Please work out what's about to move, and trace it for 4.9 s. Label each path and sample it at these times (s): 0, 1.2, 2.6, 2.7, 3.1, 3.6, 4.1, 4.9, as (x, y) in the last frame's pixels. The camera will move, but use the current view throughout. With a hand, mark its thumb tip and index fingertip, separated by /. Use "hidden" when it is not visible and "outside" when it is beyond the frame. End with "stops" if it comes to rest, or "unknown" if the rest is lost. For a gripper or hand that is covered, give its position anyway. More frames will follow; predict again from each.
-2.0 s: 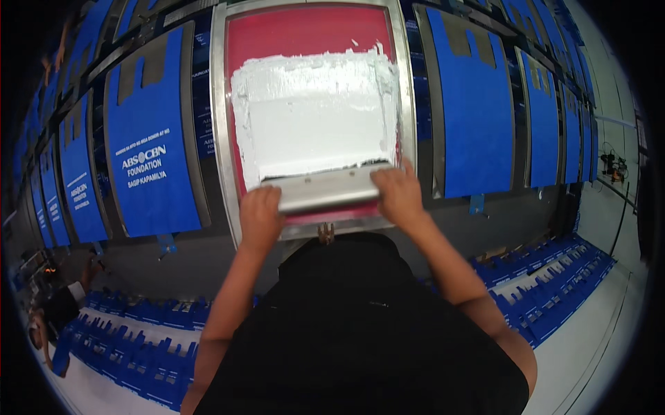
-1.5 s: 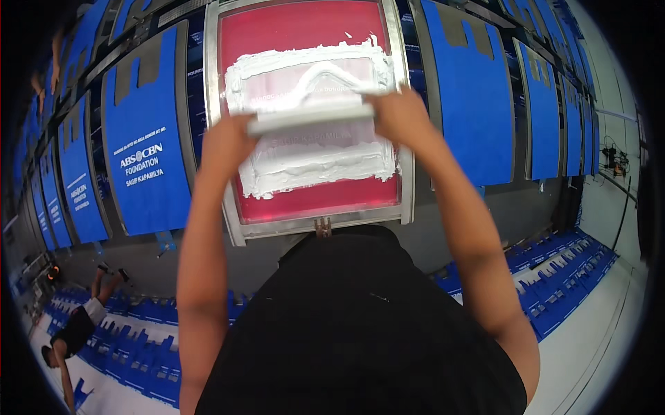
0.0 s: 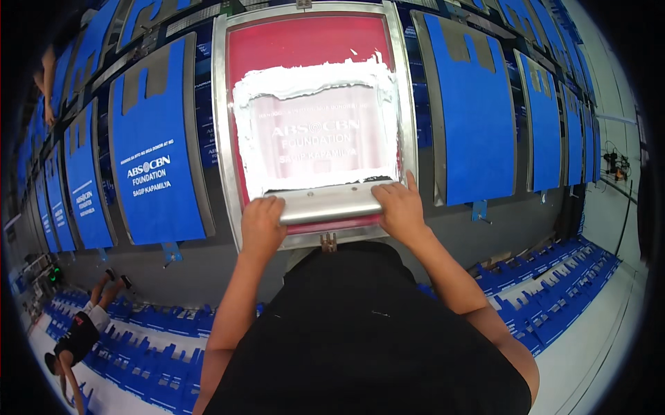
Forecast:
metal-handled squeegee: (328, 205) (295, 69) (332, 155) (344, 152) (332, 150) (329, 149) (336, 196) (323, 168)
red printing screen with metal frame: (314, 119) (318, 128) (322, 128) (332, 122) (318, 128) stops
left hand: (274, 214)/(279, 197) (336, 248)/(336, 263) (231, 187)/(226, 178) (238, 179)/(234, 169) (229, 184)/(226, 176) (228, 176)/(226, 170) (294, 220)/(273, 189) (267, 181)/(268, 164)
right hand: (390, 197)/(375, 184) (351, 73)/(331, 56) (400, 154)/(400, 139) (407, 157)/(407, 141) (398, 151)/(397, 138) (393, 151)/(393, 136) (407, 190)/(398, 175) (386, 162)/(375, 151)

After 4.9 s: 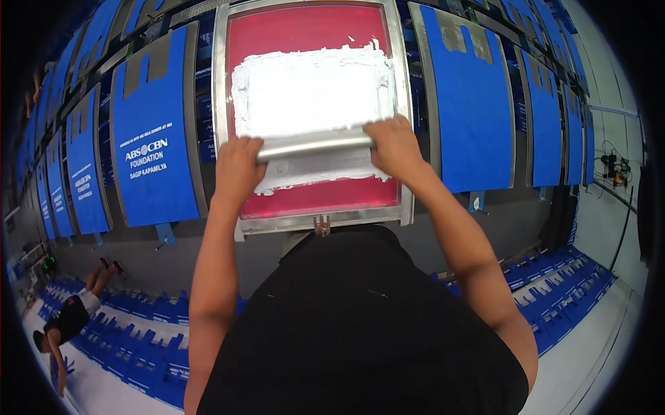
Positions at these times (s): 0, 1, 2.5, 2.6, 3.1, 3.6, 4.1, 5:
metal-handled squeegee: (316, 147) (321, 190) (314, 120) (308, 83) (307, 45) (296, 55) (315, 175) (328, 135)
left hand: (259, 159)/(261, 142) (264, 200)/(268, 180) (260, 131)/(261, 116) (261, 96)/(258, 84) (282, 194)/(273, 194) (330, 236)/(331, 248) (327, 228)/(326, 238) (227, 177)/(226, 170)
right hand: (381, 144)/(370, 132) (385, 182)/(371, 168) (378, 123)/(364, 108) (374, 88)/(361, 76) (371, 44)/(354, 34) (345, 59)/(327, 46) (364, 179)/(357, 157) (392, 131)/(392, 118)

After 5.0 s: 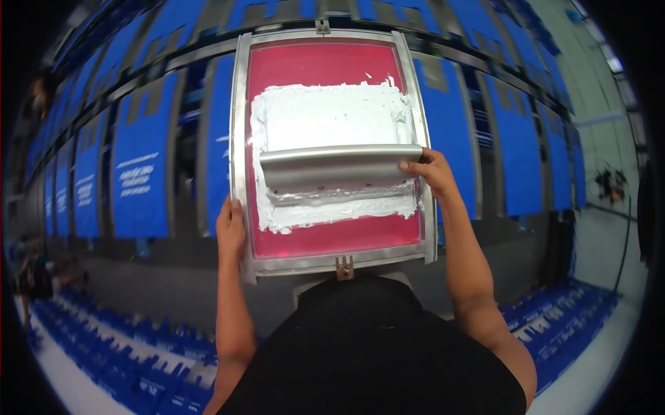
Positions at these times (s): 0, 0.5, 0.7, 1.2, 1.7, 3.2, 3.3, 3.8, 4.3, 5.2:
metal-handled squeegee: (342, 169) (348, 163) (348, 162) (345, 163) (348, 213) (336, 114) (337, 148) (337, 117) (335, 132) (331, 96)
left hand: (237, 200)/(236, 195) (242, 191)/(240, 184) (242, 191)/(240, 186) (241, 184)/(240, 182) (292, 215)/(293, 204) (288, 129)/(285, 116) (283, 163)/(282, 146) (289, 133)/(287, 118) (287, 141)/(288, 126) (285, 101)/(274, 80)
right hand: (405, 167)/(404, 156) (406, 166)/(408, 154) (406, 168)/(407, 156) (404, 168)/(405, 156) (411, 218)/(399, 202) (395, 129)/(384, 117) (402, 160)/(390, 147) (394, 130)/(385, 119) (392, 143)/(384, 131) (398, 99)/(381, 87)

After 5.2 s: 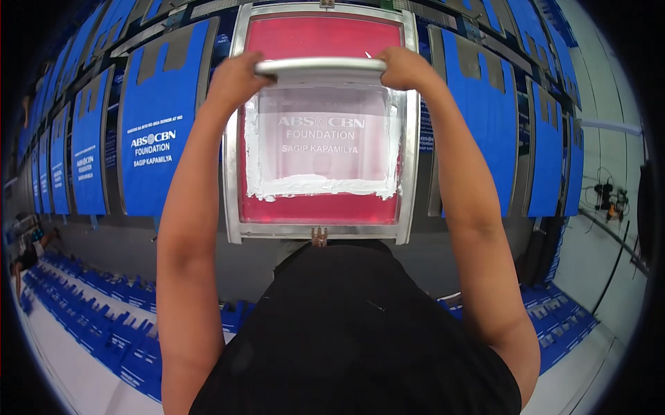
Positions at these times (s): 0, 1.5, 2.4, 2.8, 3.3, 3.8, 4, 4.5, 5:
metal-handled squeegee: (321, 71) (329, 159) (356, 147) (347, 142) (351, 144) (350, 174) (341, 185) (342, 125) (342, 190)
red printing screen with metal frame: (323, 119) (320, 125) (348, 118) (342, 123) (347, 130) (343, 120) stops
left hand: (271, 76)/(261, 54) (317, 234)/(300, 244) (257, 163)/(252, 154) (253, 160)/(244, 153) (258, 160)/(252, 152) (290, 177)/(272, 154) (292, 183)/(298, 173) (295, 137)/(302, 119) (295, 199)/(300, 184)
right hand: (394, 77)/(378, 63) (394, 171)/(395, 156) (410, 159)/(412, 148) (400, 152)/(404, 142) (402, 155)/(405, 144) (408, 186)/(405, 169) (399, 197)/(390, 183) (390, 138)/(383, 127) (390, 200)/(386, 188)

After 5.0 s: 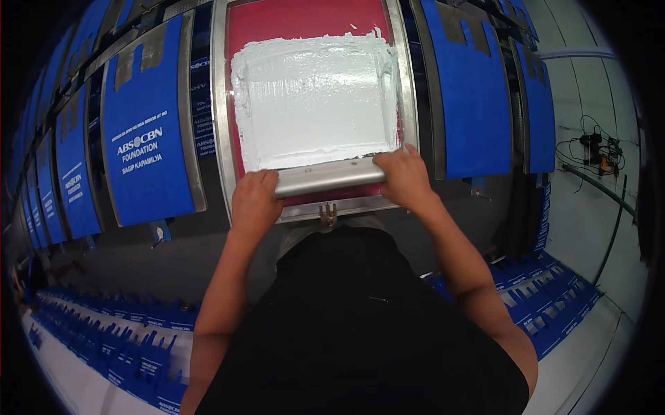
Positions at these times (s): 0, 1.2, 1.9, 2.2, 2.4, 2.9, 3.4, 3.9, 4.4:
metal-handled squeegee: (328, 178) (310, 104) (326, 175) (310, 68) (315, 127) (306, 56) (299, 37) (310, 113) (323, 156)
left hand: (274, 199)/(276, 181) (258, 124)/(256, 109) (267, 178)/(272, 161) (261, 88)/(260, 73) (260, 144)/(257, 124) (263, 72)/(255, 56) (328, 225)/(329, 237) (339, 222)/(340, 238) (328, 216)/(327, 233)
right hand: (387, 181)/(381, 166) (380, 109)/(367, 100) (389, 168)/(374, 156) (368, 78)/(360, 66) (385, 129)/(370, 115) (371, 59)/(358, 49) (355, 40)/(339, 23) (359, 119)/(340, 101) (388, 157)/(387, 134)

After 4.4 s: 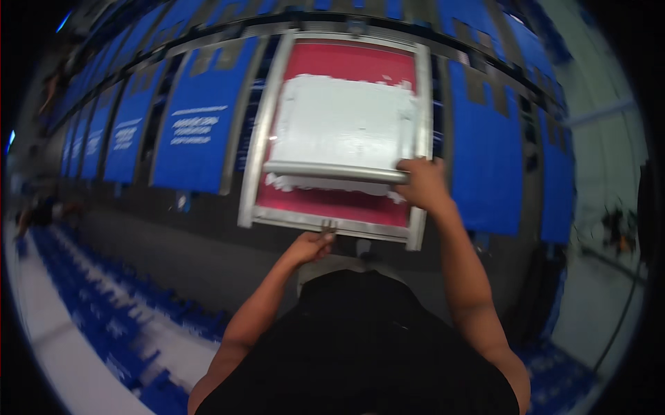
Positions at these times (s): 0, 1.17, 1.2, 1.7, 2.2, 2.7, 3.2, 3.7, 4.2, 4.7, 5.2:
metal-handled squeegee: (342, 174) (359, 161) (359, 160) (358, 157) (357, 181) (359, 115) (353, 189) (356, 138) (352, 196) (350, 197) (354, 127)
red printing screen with metal frame: (344, 128) (355, 137) (355, 137) (357, 139) (356, 134) stops
left hand: (333, 233)/(328, 251) (261, 171)/(262, 165) (261, 170)/(261, 164) (263, 163)/(263, 158) (285, 178)/(273, 154) (309, 117)/(312, 105) (304, 190)/(309, 175) (306, 138)/(314, 124) (300, 194)/(308, 179) (296, 191)/(304, 175) (306, 132)/(308, 120)
right hand: (397, 189)/(400, 169) (418, 171)/(420, 162) (417, 170)/(419, 160) (414, 167)/(416, 156) (419, 195)/(418, 178) (415, 130)/(408, 120) (408, 204)/(401, 188) (403, 152)/(398, 141) (403, 204)/(395, 189) (407, 203)/(398, 190) (408, 144)/(401, 131)

